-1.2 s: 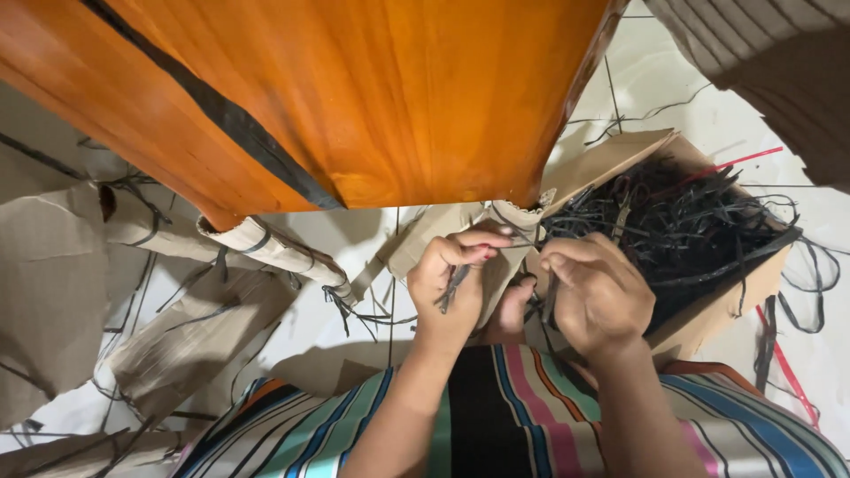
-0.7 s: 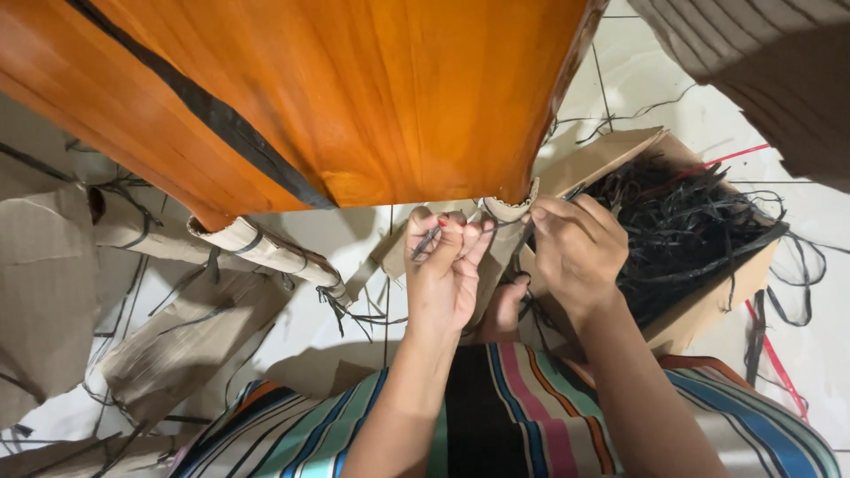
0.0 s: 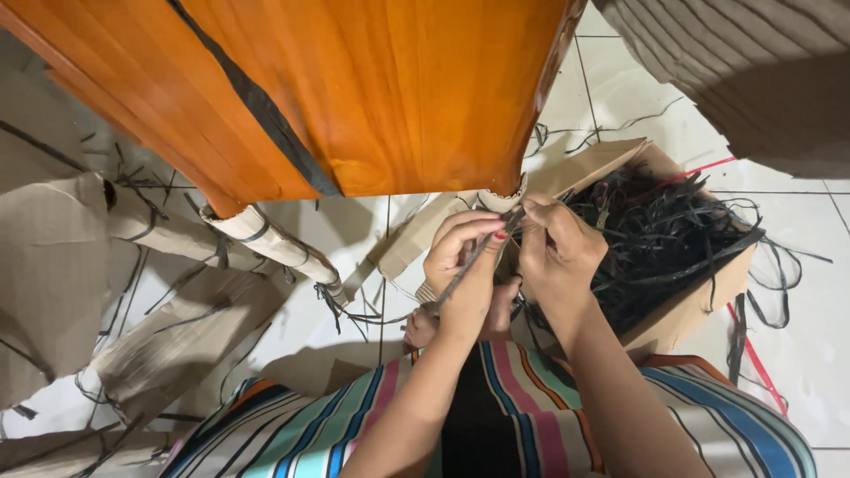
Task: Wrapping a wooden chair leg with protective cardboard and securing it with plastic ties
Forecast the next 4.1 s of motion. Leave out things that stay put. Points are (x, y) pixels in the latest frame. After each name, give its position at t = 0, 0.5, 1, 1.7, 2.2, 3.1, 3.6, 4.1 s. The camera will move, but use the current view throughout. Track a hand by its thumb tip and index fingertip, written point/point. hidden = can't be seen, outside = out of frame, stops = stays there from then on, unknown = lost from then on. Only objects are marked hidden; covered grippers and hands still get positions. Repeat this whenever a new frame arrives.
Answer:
left hand: (506, 229)/(504, 228) (504, 216)/(498, 218) (502, 216)/(510, 222) (499, 230)/(494, 212) (491, 226)/(486, 208) (482, 245)/(446, 211) (495, 242)/(448, 220) (484, 235)/(431, 245)
right hand: (532, 198)/(523, 216) (544, 222)/(540, 227) (520, 221)/(524, 220) (516, 215)/(513, 214) (511, 222)/(504, 216) (524, 227)/(514, 230) (513, 231)/(506, 235) (534, 222)/(527, 234)

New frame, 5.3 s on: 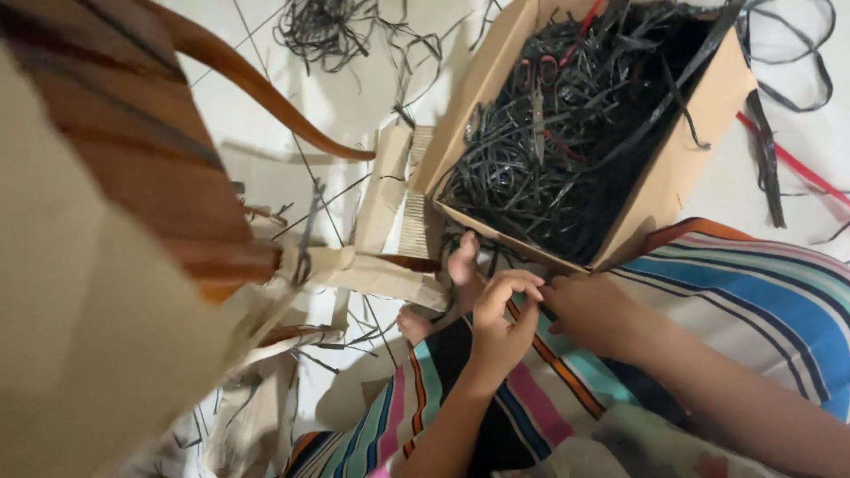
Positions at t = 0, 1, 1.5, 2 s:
left hand: (532, 287)/(540, 300) (527, 282)/(522, 263) (532, 285)/(522, 262) (507, 271)/(485, 223)
right hand: (556, 327)/(556, 302) (537, 278)/(532, 249) (534, 250)/(532, 238) (508, 243)/(515, 242)

